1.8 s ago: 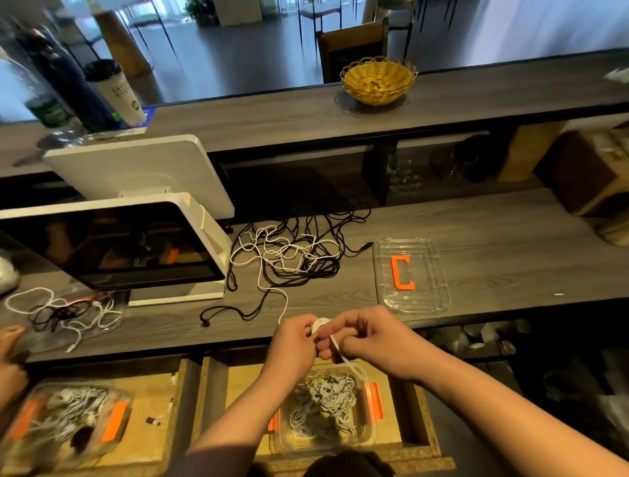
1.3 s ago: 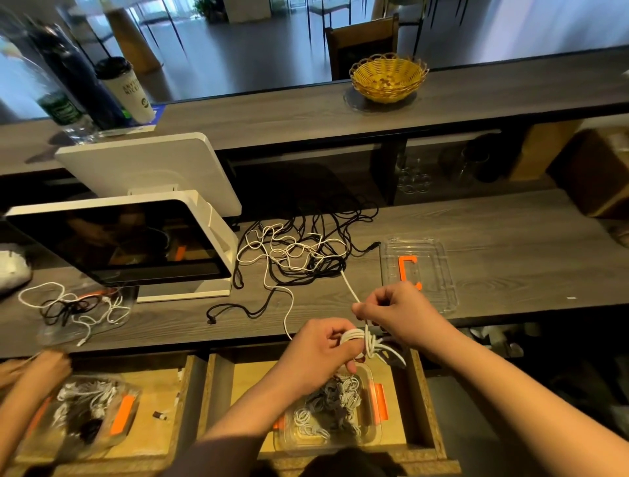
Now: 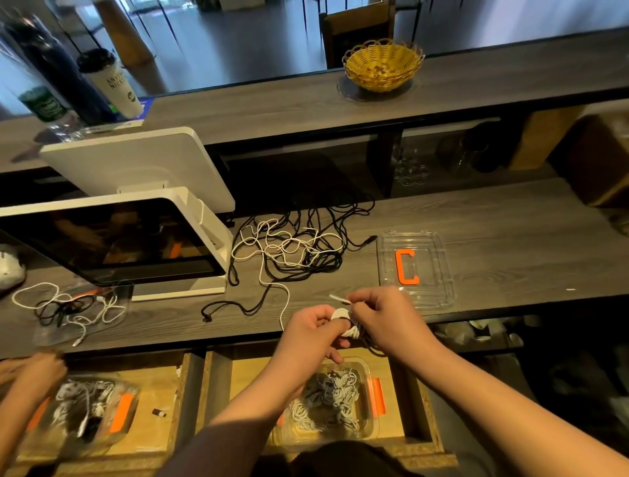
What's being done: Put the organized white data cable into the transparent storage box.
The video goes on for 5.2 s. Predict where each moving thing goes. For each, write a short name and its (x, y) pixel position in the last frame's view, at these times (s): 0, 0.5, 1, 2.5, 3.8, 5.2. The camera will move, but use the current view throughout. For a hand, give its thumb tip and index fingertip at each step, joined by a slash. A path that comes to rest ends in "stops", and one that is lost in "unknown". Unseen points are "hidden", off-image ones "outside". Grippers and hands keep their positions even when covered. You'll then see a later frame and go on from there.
white data cable: (346, 323) (347, 327) (323, 315) (332, 309) (340, 310) (340, 307)
left hand: (347, 322)/(351, 322) (342, 322)/(346, 315) (319, 308)/(313, 301) (334, 310)/(324, 287) (328, 323)/(331, 347) (320, 328)/(324, 366)
right hand: (351, 304)/(336, 308) (350, 310)/(355, 329) (328, 311)/(327, 305) (344, 311)/(334, 303) (348, 324)/(347, 310) (345, 344)/(343, 327)

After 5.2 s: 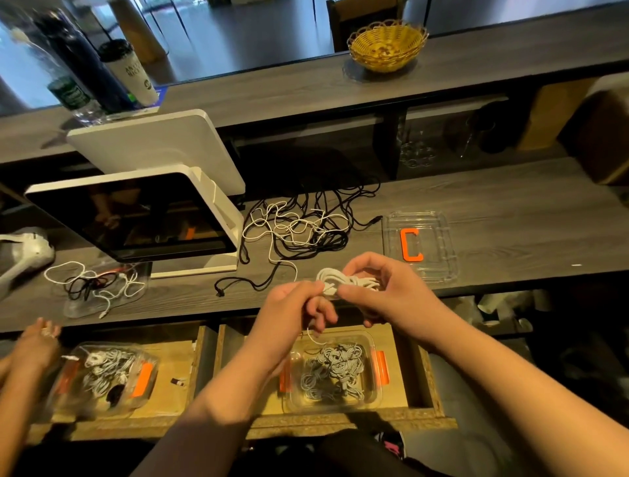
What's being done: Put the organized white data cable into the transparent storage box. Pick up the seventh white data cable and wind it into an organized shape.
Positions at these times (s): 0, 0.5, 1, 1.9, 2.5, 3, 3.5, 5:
white data cable: (344, 282) (334, 294) (333, 297) (341, 359) (345, 368) (345, 368) (345, 368) hidden
white data cable: (280, 231) (280, 231) (280, 231) (280, 231) (280, 231) (270, 245) (265, 243) (334, 274)
left hand: (320, 282)/(323, 310) (312, 291)/(311, 308) (305, 290)/(305, 305) (333, 349)/(330, 345) (278, 312)/(280, 311) (292, 288)/(287, 291) (279, 292)/(283, 295) (357, 294)/(358, 324)
right hand: (341, 292)/(341, 281) (326, 303)/(322, 292) (324, 300)/(325, 290) (349, 347)/(352, 340) (326, 309)/(329, 303) (287, 264)/(293, 261) (283, 262)/(282, 269) (361, 295)/(364, 323)

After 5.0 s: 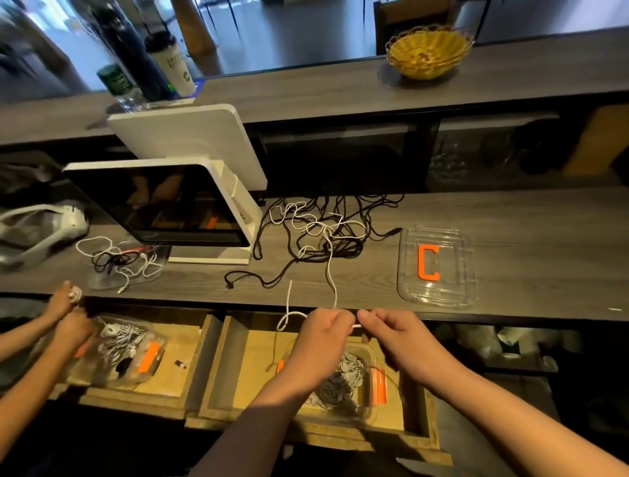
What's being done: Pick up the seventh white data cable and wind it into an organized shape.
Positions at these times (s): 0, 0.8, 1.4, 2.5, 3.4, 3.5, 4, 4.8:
white data cable: (332, 285) (337, 297) (337, 304) (352, 313) (377, 352) (382, 351) (361, 323) (330, 317)
left hand: (356, 309)/(352, 340) (357, 308)/(351, 346) (313, 289)/(320, 318) (344, 287)/(378, 298) (390, 315)/(421, 376) (415, 345)/(430, 390) (363, 309)/(387, 325) (298, 278)/(333, 269)
right hand: (358, 311)/(359, 341) (368, 321)/(359, 339) (383, 343)/(383, 372) (363, 355)/(362, 385) (394, 324)/(406, 323) (399, 313)/(414, 312) (423, 307)/(425, 317) (364, 364)/(364, 378)

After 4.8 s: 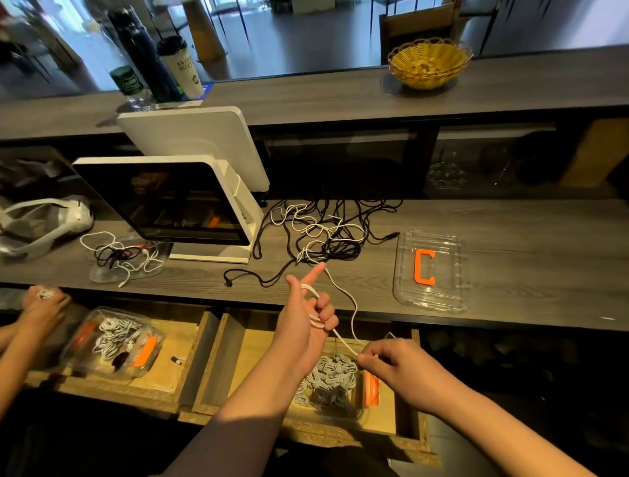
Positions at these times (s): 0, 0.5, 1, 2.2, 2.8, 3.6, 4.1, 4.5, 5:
white data cable: (322, 310) (331, 300) (349, 306) (348, 304) (335, 304) (356, 332) (366, 350) (356, 337) (332, 309)
left hand: (294, 272)/(328, 264) (328, 277)/(363, 298) (357, 276)/(384, 332) (329, 269)/(367, 272) (310, 269)/(347, 270) (369, 295)/(378, 337) (390, 349)/(407, 368) (364, 310)/(383, 311) (313, 277)/(339, 266)
right hand: (353, 356)/(353, 370) (329, 320)/(329, 338) (356, 264)/(362, 272) (363, 310)/(365, 331) (355, 342)/(355, 362) (355, 327)/(361, 333) (375, 318)/(399, 316) (387, 321)/(400, 343) (359, 339)/(355, 353)

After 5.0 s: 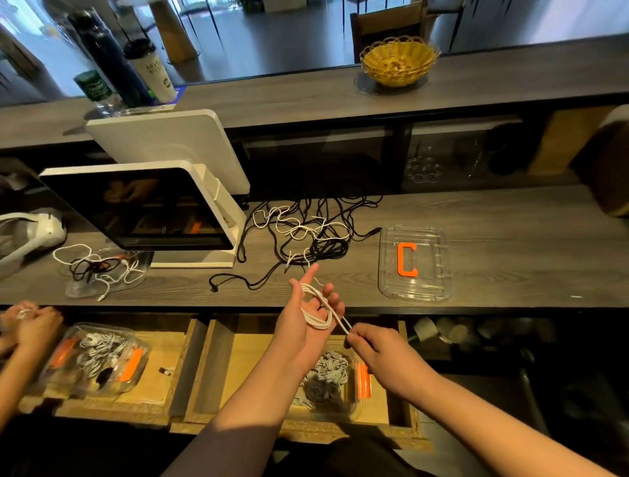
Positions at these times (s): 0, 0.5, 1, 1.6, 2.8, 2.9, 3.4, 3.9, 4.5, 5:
white data cable: (317, 307) (291, 302) (290, 312) (302, 334) (278, 290) (281, 294) (284, 326) (289, 314) (288, 299) (302, 286)
left hand: (298, 277)/(322, 265) (277, 262)/(304, 260) (307, 269)/(327, 311) (319, 311)/(327, 338) (265, 250)/(303, 250) (275, 253)/(311, 258) (305, 281)/(331, 312) (304, 296)/(318, 325) (275, 263)/(309, 268) (293, 256)/(326, 261)
right hand: (345, 335)/(342, 349) (300, 349)/(312, 372) (289, 308)/(290, 314) (311, 277)/(319, 279) (284, 331)/(281, 345) (277, 337)/(276, 353) (289, 309)/(294, 312) (308, 293)/(312, 296) (306, 294)/(305, 317) (290, 298)/(288, 308)

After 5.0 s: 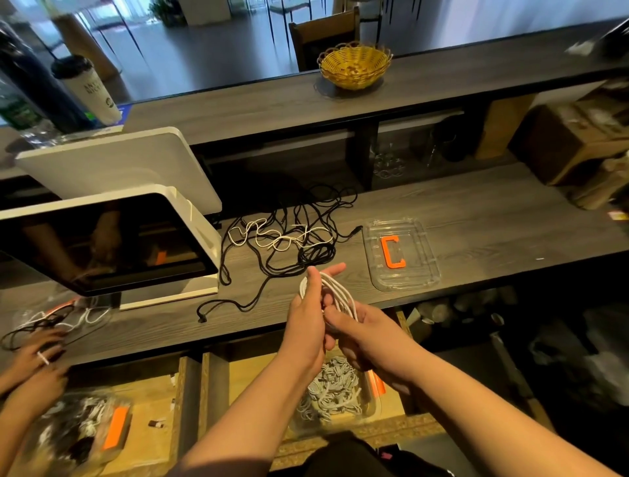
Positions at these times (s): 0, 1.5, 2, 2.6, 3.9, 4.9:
white data cable: (332, 295) (372, 282) (417, 295) (422, 294) (429, 306) (377, 277)
left hand: (316, 266)/(347, 265) (349, 256)/(360, 292) (408, 256)/(404, 297) (408, 258)/(418, 305) (419, 269)/(409, 318) (366, 279)/(376, 284)
right hand: (325, 310)/(323, 321) (377, 316)/(385, 331) (419, 274)/(414, 281) (414, 297)/(410, 302) (412, 278)/(407, 286) (411, 304)/(416, 320)

